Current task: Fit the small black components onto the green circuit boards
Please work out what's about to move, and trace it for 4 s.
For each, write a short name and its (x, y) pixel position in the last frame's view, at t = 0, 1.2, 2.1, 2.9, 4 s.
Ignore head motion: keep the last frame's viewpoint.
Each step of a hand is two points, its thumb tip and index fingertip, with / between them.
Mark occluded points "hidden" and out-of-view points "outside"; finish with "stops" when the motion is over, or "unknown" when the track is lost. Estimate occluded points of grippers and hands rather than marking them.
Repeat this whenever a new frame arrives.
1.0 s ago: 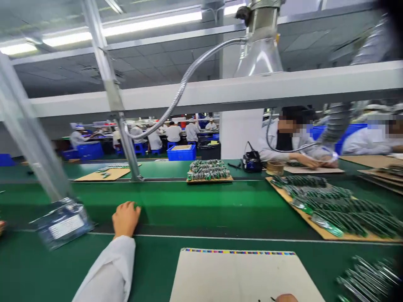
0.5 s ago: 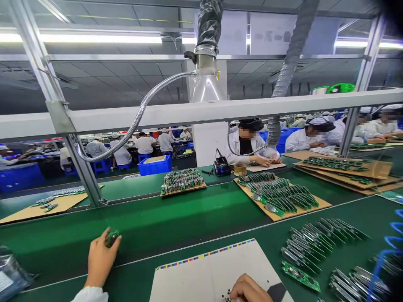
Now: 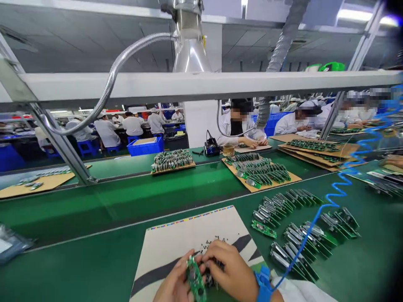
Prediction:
green circuit board with metal part: (196, 279) (207, 299) outside (207, 301) outside
left hand: (190, 260)/(193, 254) outside/(217, 277) outside/(221, 290) outside/(220, 292) outside
right hand: (212, 261)/(201, 265) (214, 284)/(207, 287) (217, 291)/(207, 292) (215, 294)/(207, 279) (215, 293)/(206, 289)

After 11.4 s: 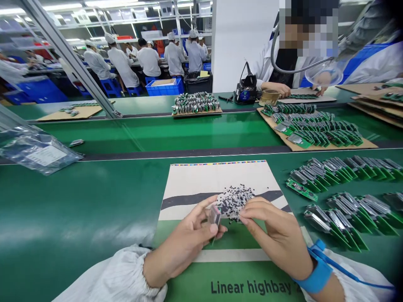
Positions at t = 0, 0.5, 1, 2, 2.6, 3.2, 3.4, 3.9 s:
green circuit board with metal part: (213, 216) (227, 231) (228, 233) stops
left hand: (218, 221)/(217, 199) (232, 238)/(240, 230) (234, 247)/(240, 221) (235, 250)/(237, 240) (234, 253)/(235, 243) (234, 254)/(240, 242) (232, 253)/(240, 240) (228, 244)/(235, 238)
right hand: (244, 218)/(238, 220) (243, 229)/(236, 232) (243, 236)/(236, 241) (240, 232)/(241, 239) (240, 235)/(243, 224) (236, 232)/(241, 216) (236, 231)/(241, 215) (237, 232)/(239, 213)

